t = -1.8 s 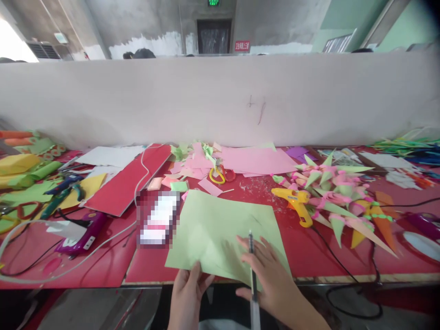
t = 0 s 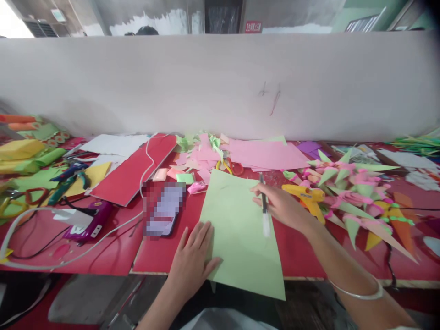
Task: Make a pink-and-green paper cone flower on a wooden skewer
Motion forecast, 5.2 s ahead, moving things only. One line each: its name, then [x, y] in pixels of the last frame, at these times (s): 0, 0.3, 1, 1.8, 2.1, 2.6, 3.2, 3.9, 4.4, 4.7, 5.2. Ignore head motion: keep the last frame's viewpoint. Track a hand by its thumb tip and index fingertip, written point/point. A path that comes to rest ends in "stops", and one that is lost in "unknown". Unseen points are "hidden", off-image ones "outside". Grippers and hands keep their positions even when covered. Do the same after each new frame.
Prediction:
light green paper sheet: [241, 229] [237, 231] [237, 230] [239, 231] [239, 231] [239, 232] [239, 234] [238, 227] [236, 226] [234, 221] [233, 218]
black and white pen: [265, 206] [255, 197] [249, 199] [234, 206] [236, 203] [235, 203] [234, 209] [242, 199] [277, 235] [272, 232] [253, 216]
left hand: [216, 255]/[215, 228] [171, 204]/[170, 195] [206, 246]/[207, 218] [204, 249]/[208, 223] [205, 249]/[207, 224] [205, 248]/[206, 224] [206, 249]/[206, 226] [234, 278]/[237, 253] [216, 260]/[229, 255] [209, 250]/[213, 235] [220, 259]/[208, 225]
right hand: [256, 200]/[255, 200] [240, 191]/[235, 197] [231, 195]/[229, 195] [219, 205]/[224, 211] [220, 199]/[224, 205] [220, 201]/[221, 208] [220, 211]/[222, 223] [230, 196]/[227, 202] [257, 226]/[246, 221] [250, 220]/[241, 214] [236, 222]/[242, 237]

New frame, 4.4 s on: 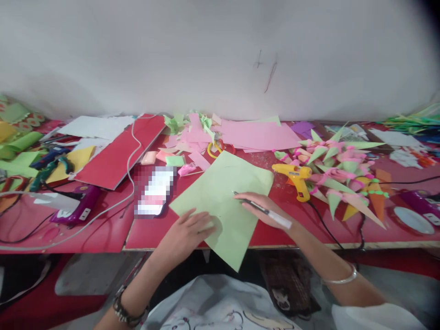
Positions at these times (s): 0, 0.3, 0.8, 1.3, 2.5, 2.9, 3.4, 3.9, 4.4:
black and white pen: [263, 210] [257, 207] [240, 194] [230, 186] [227, 186] [226, 186] [266, 184] [254, 215] [254, 215]
left hand: [205, 234]/[218, 229] [198, 226]/[202, 213] [209, 234]/[198, 205] [208, 234]/[196, 204] [209, 234]/[196, 205] [209, 234]/[197, 204] [208, 233]/[196, 206] [210, 241]/[198, 209] [205, 245]/[202, 215]
right hand: [244, 203]/[234, 199] [237, 198]/[229, 193] [224, 200]/[230, 213] [212, 191]/[215, 201] [208, 189]/[207, 195] [210, 190]/[211, 200] [244, 171]/[237, 172] [249, 210]/[251, 198] [250, 210]/[249, 199]

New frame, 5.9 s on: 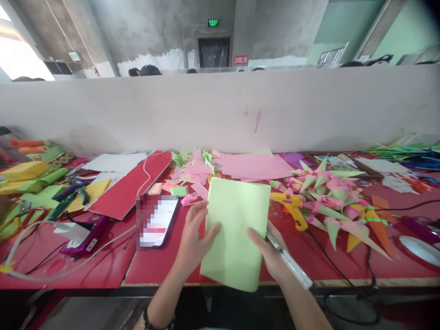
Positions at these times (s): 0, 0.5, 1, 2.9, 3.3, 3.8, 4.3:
light green paper sheet: [235, 233] [229, 233] [226, 237] [214, 243] [184, 246] [162, 194] [184, 159]
black and white pen: [287, 259] [265, 239] [270, 231] [216, 253] [206, 227] [188, 213] [234, 219]
left hand: [219, 224]/[216, 211] [214, 222]/[208, 208] [205, 218]/[206, 203] [207, 234]/[225, 235] [172, 216]/[180, 229] [143, 174]/[156, 179] [189, 168]/[190, 165]
right hand: [248, 228]/[244, 210] [239, 217]/[243, 207] [239, 213]/[236, 204] [208, 238]/[203, 233] [191, 207]/[187, 210] [180, 205]/[178, 198] [227, 207]/[226, 207]

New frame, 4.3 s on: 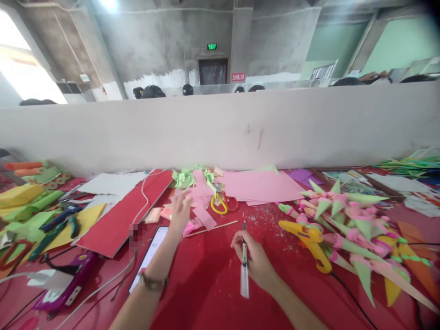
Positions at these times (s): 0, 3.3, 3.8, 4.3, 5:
black and white pen: [245, 261] [276, 172] [281, 165] [287, 156] [278, 160]
stack of light green paper: [269, 169] [269, 171] [274, 166] [280, 161] [273, 165]
left hand: [191, 196]/[192, 191] [264, 226]/[261, 219] stops
right hand: [235, 244]/[234, 243] [276, 177]/[277, 177] unknown

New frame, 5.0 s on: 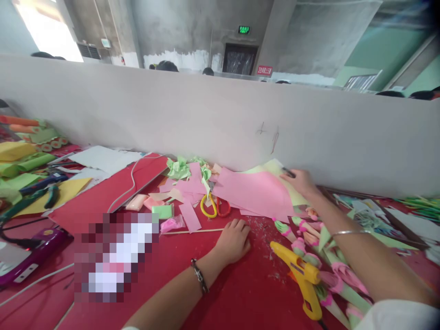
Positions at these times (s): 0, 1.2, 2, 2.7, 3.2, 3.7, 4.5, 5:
black and white pen: [286, 171] [267, 196] [263, 197] [264, 197] [307, 157] [393, 111] outside outside
light green paper sheet: hidden [261, 183] [260, 185] [261, 186] [295, 179] [348, 145] [216, 304] outside
stack of light green paper: [278, 174] [272, 185] [273, 187] [275, 187] [290, 187] stops
left hand: [249, 242]/[250, 232] [266, 203]/[261, 204] [259, 199]/[256, 203] [261, 200]/[262, 200] [272, 193]/[269, 185] [271, 255]/[276, 233] [106, 325]/[133, 322] [156, 318]/[176, 303]
right hand: [280, 177]/[282, 178] [258, 200]/[254, 196] [257, 202]/[256, 199] [257, 204]/[252, 196] [313, 161]/[313, 163] [385, 123]/[393, 118] outside outside

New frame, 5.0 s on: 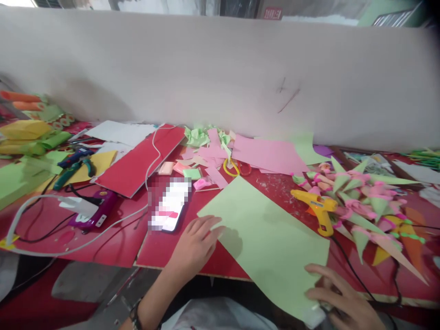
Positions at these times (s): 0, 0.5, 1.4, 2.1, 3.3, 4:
black and white pen: [319, 313] [291, 286] [253, 250] [248, 207] [241, 209] [239, 215]
light green paper sheet: [267, 242] [267, 251] [247, 241] [242, 231] stops
left hand: [213, 238]/[226, 229] [230, 276]/[230, 243] [207, 261]/[210, 231] [201, 239]/[203, 216] [205, 240]/[208, 218] [202, 236]/[206, 217]

